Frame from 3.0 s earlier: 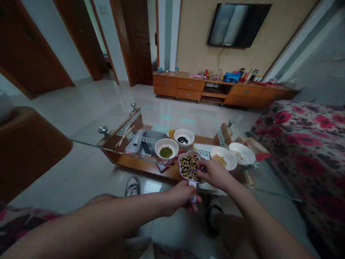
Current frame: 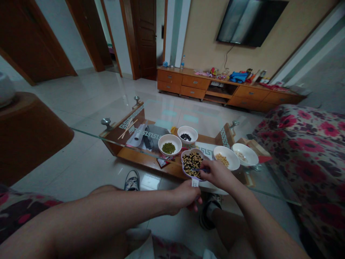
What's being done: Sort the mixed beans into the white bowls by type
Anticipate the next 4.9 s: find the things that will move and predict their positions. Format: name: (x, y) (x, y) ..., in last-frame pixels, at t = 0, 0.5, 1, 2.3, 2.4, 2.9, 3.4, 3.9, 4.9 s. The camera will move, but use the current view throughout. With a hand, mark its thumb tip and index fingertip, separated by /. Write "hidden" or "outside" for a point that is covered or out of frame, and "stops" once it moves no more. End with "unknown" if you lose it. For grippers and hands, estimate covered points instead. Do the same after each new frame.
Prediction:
purple tweezers: (202, 170) (201, 170) (202, 170) (202, 169) (201, 169) (187, 149) (199, 158) (197, 163) (196, 164)
right hand: (202, 172)/(202, 174) (201, 171)/(202, 174) (201, 172)/(202, 174) (202, 171)/(201, 174) (201, 170)/(201, 173) (187, 150)/(186, 150) (196, 159)/(195, 158) (196, 165)/(196, 165) (195, 165)/(195, 165)

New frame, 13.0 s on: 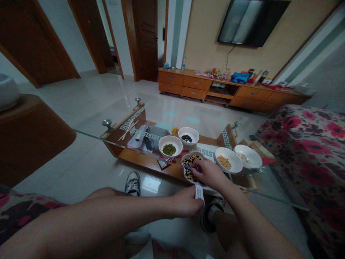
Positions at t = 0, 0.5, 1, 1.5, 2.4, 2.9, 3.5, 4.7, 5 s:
purple tweezers: (194, 168) (194, 168) (195, 167) (195, 167) (201, 163) stops
left hand: (200, 205)/(205, 201) (200, 207)/(206, 204) (200, 206)/(205, 202) (201, 207)/(205, 203) (206, 196)/(206, 189) (201, 181)/(202, 184) (199, 185)/(202, 187) stops
right hand: (192, 169)/(193, 170) (193, 168)/(193, 169) (194, 168)/(194, 169) (193, 168)/(193, 169) (199, 164)/(199, 164) stops

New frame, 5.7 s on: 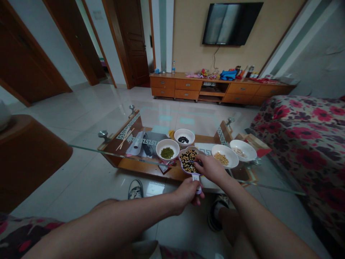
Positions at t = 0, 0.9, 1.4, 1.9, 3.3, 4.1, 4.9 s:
purple tweezers: (197, 161) (195, 147) (200, 153) (198, 162) (225, 153) (205, 160) (204, 160)
right hand: (196, 163)/(196, 163) (195, 148)/(195, 148) (198, 153)/(200, 154) (196, 162)/(197, 162) (224, 153)/(226, 155) (204, 161)/(205, 161) (203, 160)/(204, 162)

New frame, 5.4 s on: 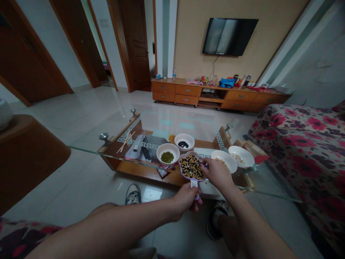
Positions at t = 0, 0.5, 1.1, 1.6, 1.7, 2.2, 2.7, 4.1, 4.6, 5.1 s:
purple tweezers: (203, 164) (219, 157) (221, 159) (219, 159) (219, 159) (214, 161) (207, 166) (204, 166) (199, 168) (198, 168)
right hand: (203, 165)/(203, 166) (218, 157)/(219, 159) (219, 158)/(222, 160) (218, 159)/(219, 161) (218, 159)/(219, 161) (211, 161)/(212, 163) (205, 167)/(206, 168) (202, 167)/(203, 167) (197, 169)/(198, 169) (197, 170)/(198, 171)

